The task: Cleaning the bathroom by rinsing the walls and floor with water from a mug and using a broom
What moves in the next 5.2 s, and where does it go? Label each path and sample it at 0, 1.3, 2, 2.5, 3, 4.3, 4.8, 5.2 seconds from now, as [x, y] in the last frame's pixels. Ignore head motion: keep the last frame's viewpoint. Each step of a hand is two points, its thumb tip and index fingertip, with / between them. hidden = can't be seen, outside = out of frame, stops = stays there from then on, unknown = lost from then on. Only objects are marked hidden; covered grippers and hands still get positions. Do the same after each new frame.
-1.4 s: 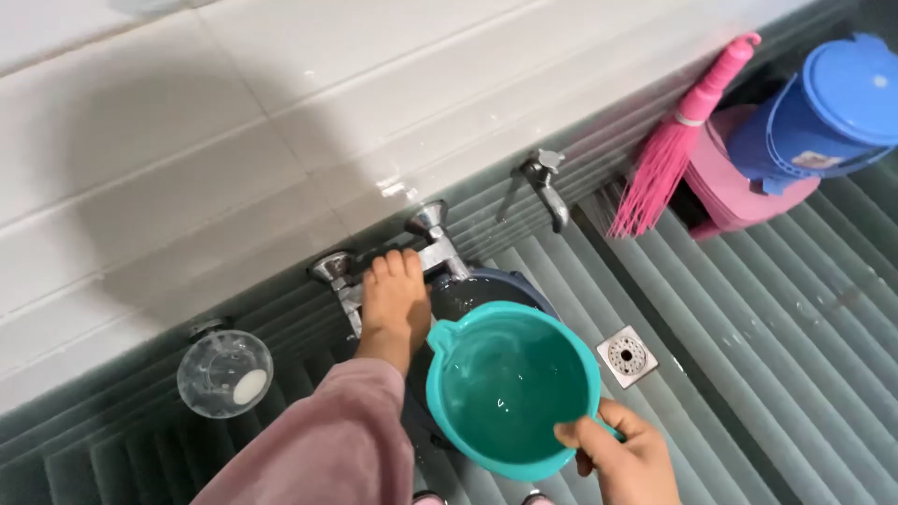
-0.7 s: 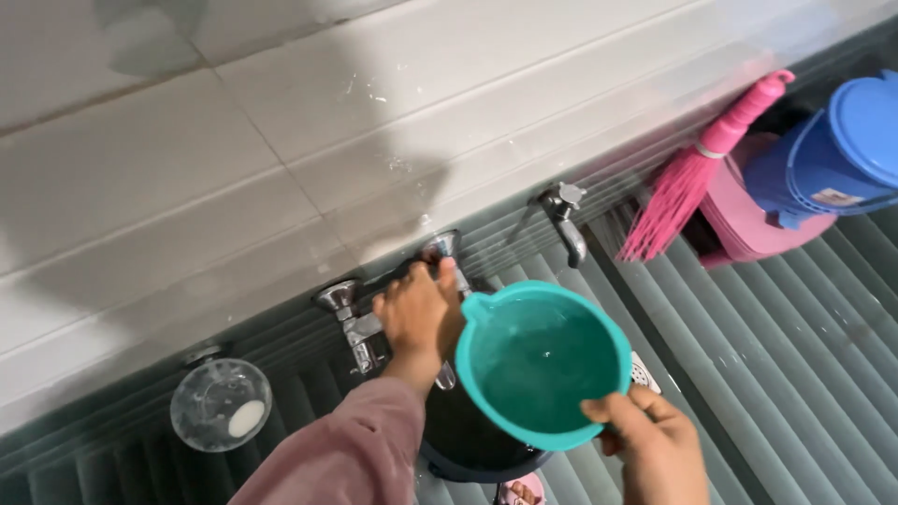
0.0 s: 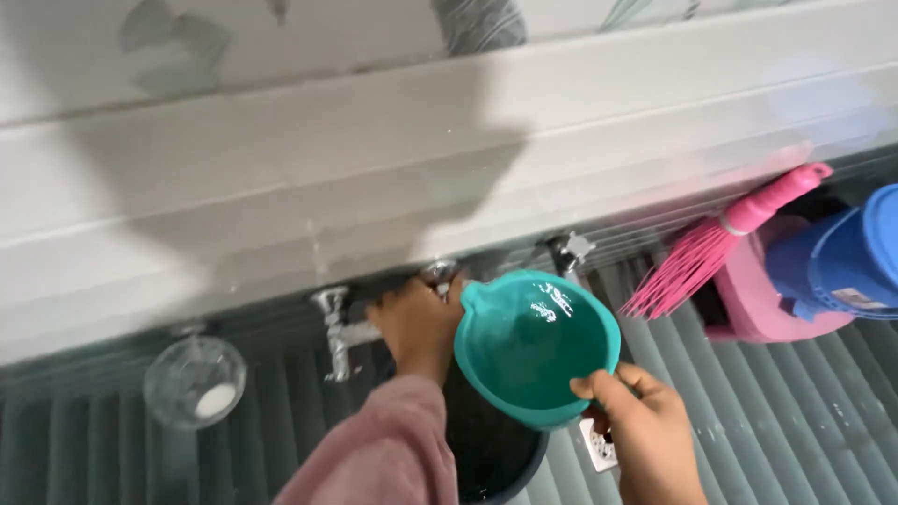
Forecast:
teal plastic mug: [536, 348] [486, 425] [522, 420] [575, 394] [698, 348] hidden [244, 448] [236, 442]
left hand: [462, 282]/[435, 297] [425, 353]/[408, 350] [430, 324]/[416, 333] [479, 360]/[462, 349] [597, 275]/[561, 262] [348, 376]/[344, 357] [174, 369]/[190, 391] [192, 355]/[187, 370]
right hand: [581, 390]/[597, 401] [529, 452]/[551, 475] [565, 440]/[585, 472] [621, 423]/[642, 461] [751, 374]/[768, 409] unknown

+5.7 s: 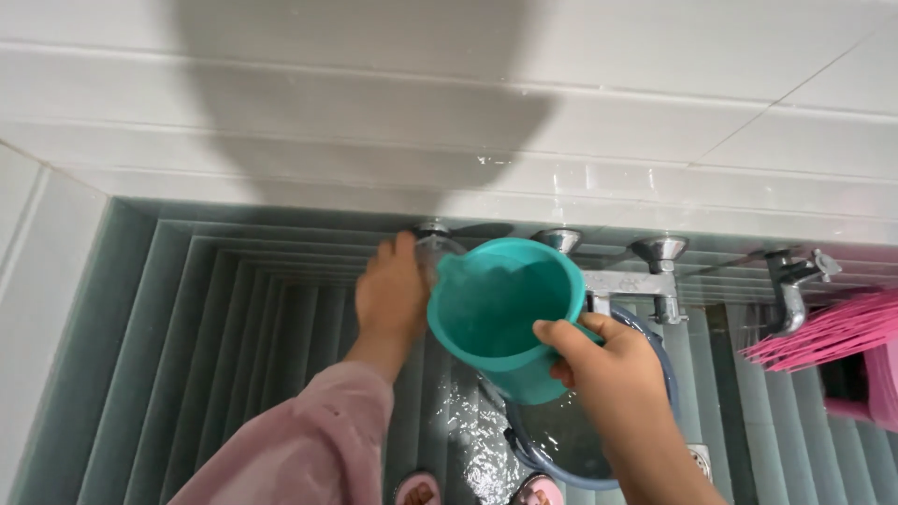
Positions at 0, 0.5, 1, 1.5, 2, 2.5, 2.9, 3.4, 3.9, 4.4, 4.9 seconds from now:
teal plastic mug: [507, 314] [511, 328] [525, 339] [508, 332] [537, 350] [519, 332] [502, 321] [518, 351] [508, 344] [515, 343] [522, 370]
left hand: [425, 264]/[409, 254] [420, 265]/[418, 250] [413, 261]/[408, 264] [411, 256]/[403, 281] [455, 255]/[439, 229] [449, 239]/[422, 240] [438, 255]/[423, 244] [427, 264]/[409, 259] [413, 275]/[411, 293] [425, 277]/[419, 296] [429, 315]/[436, 330]
right hand: [536, 326]/[542, 346] [537, 323]/[544, 343] [526, 320]/[539, 330] [534, 328]/[543, 346] [556, 339]/[562, 352] [547, 330]/[556, 345] [523, 316]/[544, 334] [541, 344]/[550, 382] [528, 338]/[535, 367] [542, 334]/[547, 360] [558, 371]/[584, 425]

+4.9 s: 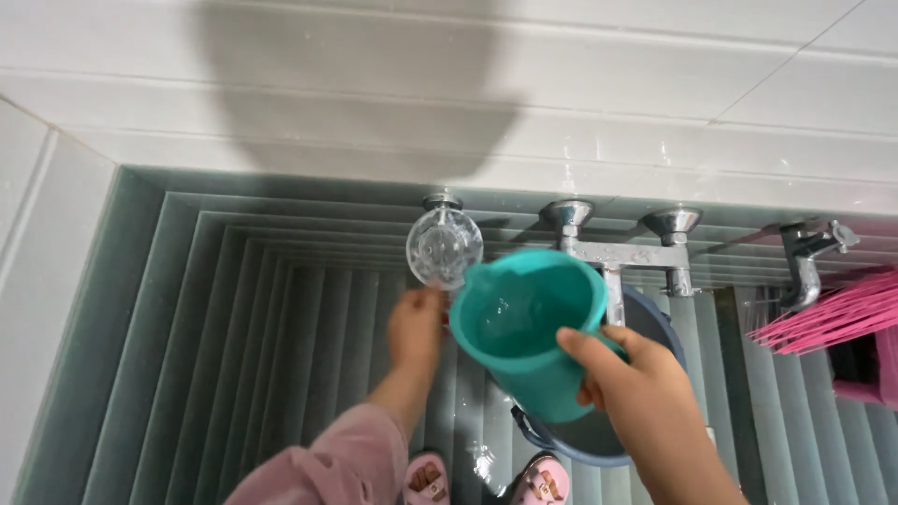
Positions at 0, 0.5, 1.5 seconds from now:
teal plastic mug: [529, 328] [594, 388] [622, 424]
left hand: [434, 284]/[441, 301] [499, 336]/[492, 353] [485, 354]/[487, 339]
right hand: [566, 329]/[591, 381] [619, 392]/[632, 433] [634, 477]/[630, 482]

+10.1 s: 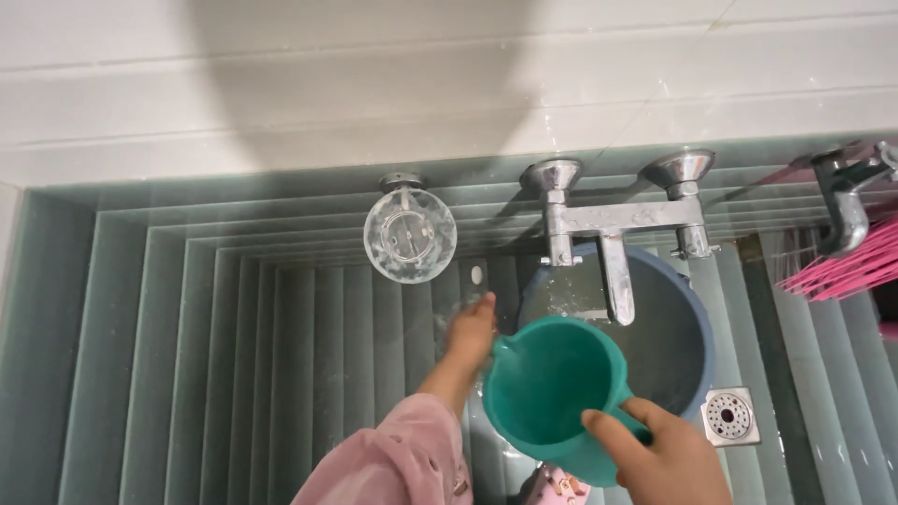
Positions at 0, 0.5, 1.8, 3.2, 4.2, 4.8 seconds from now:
teal plastic mug: [556, 393] [580, 393] [520, 386] [432, 326] [408, 368] [392, 377]
small white soap bar: [476, 275] [476, 275] [476, 275] [476, 275] [476, 275] [373, 335]
left hand: [490, 295]/[495, 313] [472, 329]/[479, 331] [470, 342]/[474, 366] [411, 343]/[404, 354] [386, 388]/[382, 393] [373, 394]/[368, 402]
right hand: [589, 408]/[611, 448] [621, 415]/[627, 443] [544, 426]/[549, 446] [479, 279]/[494, 264] [442, 329]/[449, 319] [421, 327]/[422, 321]

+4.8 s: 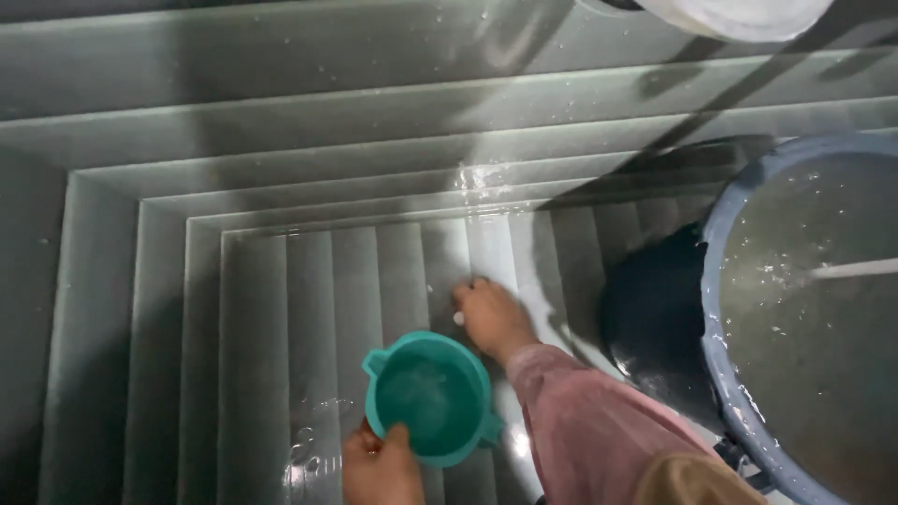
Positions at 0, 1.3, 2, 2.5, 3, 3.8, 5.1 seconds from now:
teal plastic mug: [428, 398] outside [522, 489] [538, 500] [563, 492] [557, 478] outside
small white soap bar: [459, 318] hidden hidden hidden hidden outside [621, 69]
left hand: [399, 431]/[392, 446] outside outside outside outside outside outside

